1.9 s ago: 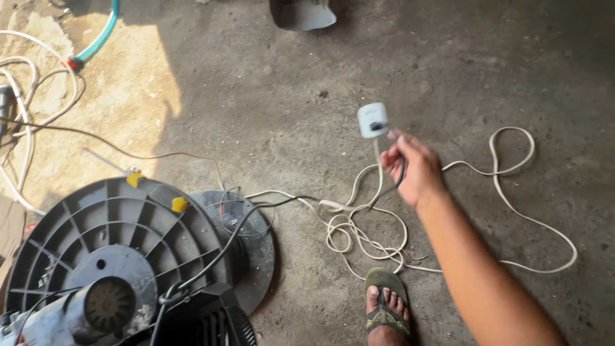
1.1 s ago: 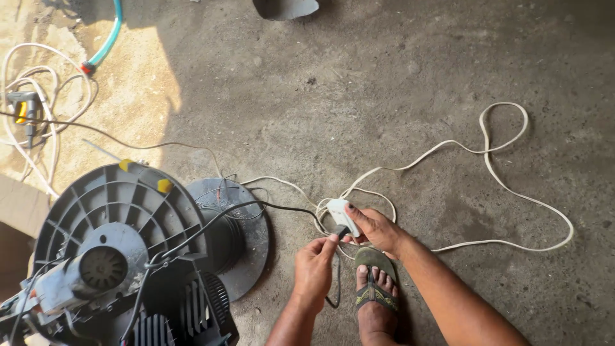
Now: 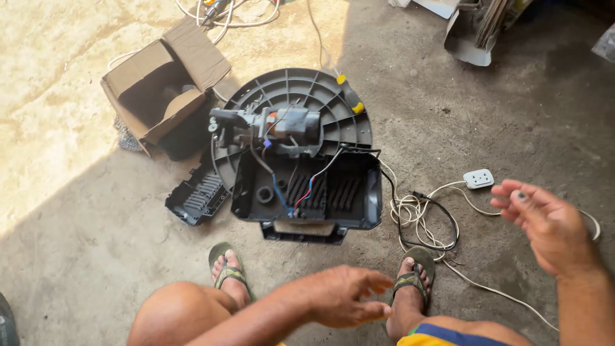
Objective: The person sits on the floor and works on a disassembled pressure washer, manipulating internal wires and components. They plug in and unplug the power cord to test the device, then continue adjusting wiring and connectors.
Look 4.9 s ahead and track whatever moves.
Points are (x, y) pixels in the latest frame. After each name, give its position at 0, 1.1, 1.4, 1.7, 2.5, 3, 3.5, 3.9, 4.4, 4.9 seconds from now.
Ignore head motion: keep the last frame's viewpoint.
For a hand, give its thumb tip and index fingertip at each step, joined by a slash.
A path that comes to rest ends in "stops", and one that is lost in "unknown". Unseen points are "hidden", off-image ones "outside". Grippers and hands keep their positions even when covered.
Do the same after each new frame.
black pressure washer housing with handle: (307, 193) (307, 193) (315, 201) (305, 195) (314, 170) (321, 167) (305, 184) (301, 206) (312, 203) (316, 197)
small black power switch with wire connectors: hidden hidden hidden hidden (305, 186) (306, 180) (299, 204) (302, 209) (305, 214) (308, 218)
left hand: (386, 307)/(386, 280) (281, 244)/(276, 251) (289, 242)/(287, 252) (292, 231)/(284, 216) (300, 190)/(268, 150) (298, 194)/(271, 152) (301, 215)/(283, 202) (277, 229)/(294, 219) (257, 219)/(296, 220) (293, 228)/(305, 224)
right hand: (514, 198)/(501, 188) (356, 261)/(350, 214) (343, 245)/(344, 222) (343, 198)/(349, 184) (350, 152)/(361, 134) (352, 143)/(359, 131) (341, 166)/(357, 154) (341, 240)/(355, 229) (342, 252)/(324, 231) (326, 261)/(324, 221)

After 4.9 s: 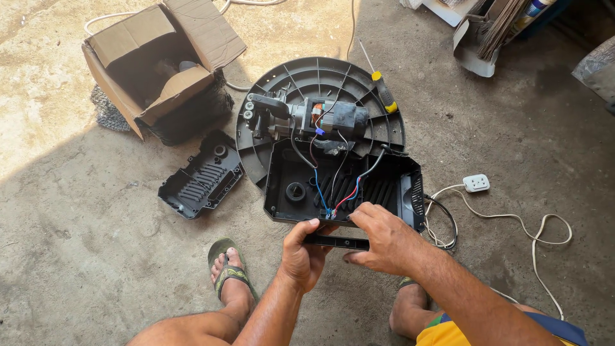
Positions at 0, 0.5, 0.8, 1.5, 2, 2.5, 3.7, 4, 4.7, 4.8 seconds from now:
left hand: (313, 223)/(325, 219) (320, 226)/(322, 212) (323, 221)/(325, 210) (323, 224)/(325, 209) (324, 227)/(324, 210) (322, 227)/(326, 216) (314, 213)/(314, 207) (313, 225)/(291, 231) (322, 256)/(302, 219) (312, 249)/(301, 218)
right hand: (348, 260)/(347, 219) (351, 266)/(339, 212) (360, 249)/(350, 207) (341, 214)/(312, 211) (333, 215)/(319, 211) (331, 215)/(327, 212) (338, 203)/(318, 196) (354, 241)/(356, 209) (331, 260)/(331, 213) (334, 258)/(332, 214)

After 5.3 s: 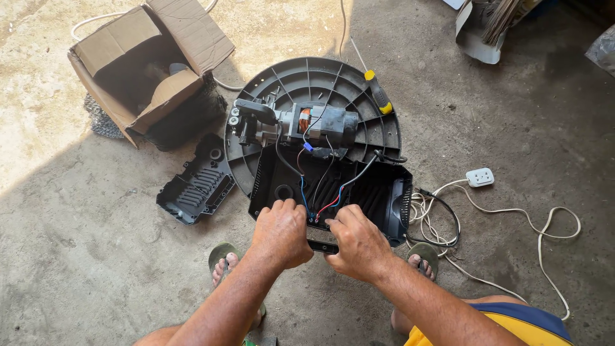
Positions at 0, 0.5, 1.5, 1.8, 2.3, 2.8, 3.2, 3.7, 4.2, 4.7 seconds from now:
black pressure washer housing with handle: (332, 196) (329, 192) (329, 185) (323, 191) (321, 191) (320, 193) (314, 190) (316, 189) (324, 193) (335, 201)
left hand: (304, 251)/(295, 224) (312, 249)/(299, 222) (316, 206)/(300, 208) (312, 204)/(295, 200) (309, 206)/(291, 197) (308, 208)/(290, 200) (300, 204)/(284, 201) (300, 204)/(282, 204) (312, 204)/(283, 200) (290, 229)/(263, 212)
right hand: (328, 249)/(331, 221) (325, 256)/(325, 212) (379, 203)/(374, 202) (372, 207)/(368, 203) (365, 210)/(364, 200) (365, 209)/(364, 201) (364, 208)/(362, 199) (363, 207)/(362, 197) (368, 196)/(354, 195) (410, 179)/(364, 201)

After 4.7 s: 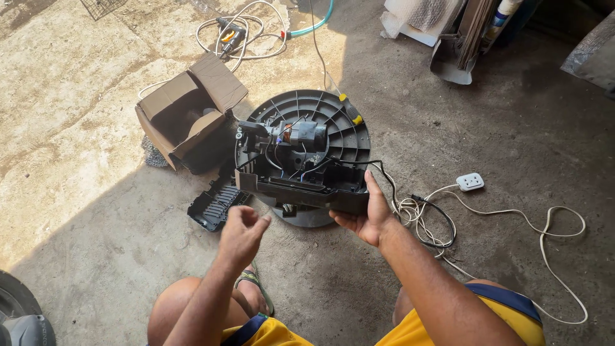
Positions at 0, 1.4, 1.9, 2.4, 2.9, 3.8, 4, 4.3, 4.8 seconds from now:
black pressure washer housing with handle: (303, 188) (339, 163) (309, 166) (310, 156) stops
small black power switch with wire connectors: (288, 210) (304, 182) (300, 186) (300, 186) (302, 187) (316, 186) (326, 184) (337, 185) (332, 184)
left hand: (269, 215)/(252, 206) (301, 161)/(307, 174) (296, 167)/(306, 172) (294, 171)/(302, 173) (296, 174)/(302, 175) (300, 175)/(305, 175) (306, 176)/(310, 175) stops
right hand: (370, 171)/(337, 195) (377, 172)/(387, 145) (353, 155)/(379, 120) (303, 195)/(299, 164) (296, 202)/(303, 165) (319, 197)/(323, 165) (335, 193)/(335, 163) (344, 185)/(343, 159) (337, 191)/(336, 160)

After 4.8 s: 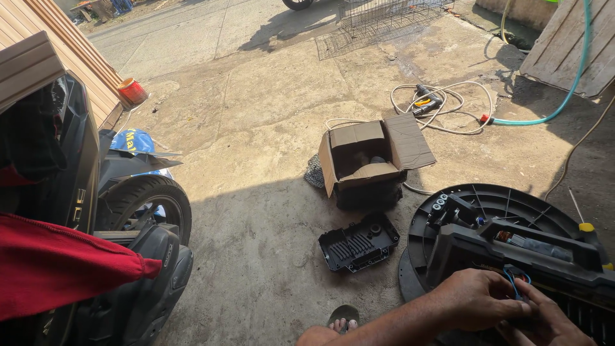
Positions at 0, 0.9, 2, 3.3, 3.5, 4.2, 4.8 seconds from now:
small black power switch with wire connectors: (520, 314) (512, 295) (505, 298) (531, 305) (527, 306) (536, 310) (535, 311)
left hand: (526, 307)/(512, 297) (453, 195)/(443, 175) (408, 147)/(347, 103) (530, 289)/(520, 290) (528, 287)/(519, 290) (527, 293)/(521, 292) (523, 295)/(514, 287)
right hand: (506, 318)/(517, 278) (503, 295)/(516, 281) (496, 299)/(510, 281) (513, 316)/(530, 283) (515, 317)/(531, 286) (524, 320)/(533, 297) (529, 319)/(526, 299)

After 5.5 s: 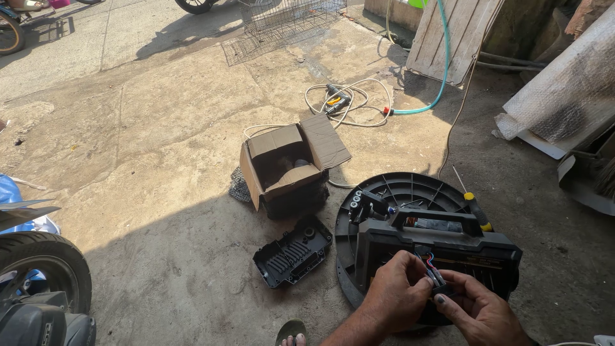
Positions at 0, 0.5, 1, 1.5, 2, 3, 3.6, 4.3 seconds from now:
small black power switch with wire connectors: (441, 288) (450, 285) (452, 274) (452, 271) (449, 272) (448, 278) (447, 276) (445, 272)
left hand: (428, 281)/(422, 271) (436, 280)/(433, 271) (436, 280)/(428, 274) (432, 276)/(429, 273) (430, 273)/(431, 265) (427, 273)/(425, 271) (424, 272)/(421, 269) (423, 269)/(424, 266)
right hand: (441, 297)/(438, 275) (451, 285)/(443, 277) (464, 279)/(459, 264) (467, 275)/(457, 263) (469, 273)/(448, 266) (464, 269)/(459, 284) (469, 264)/(460, 284) (458, 270)/(451, 277)

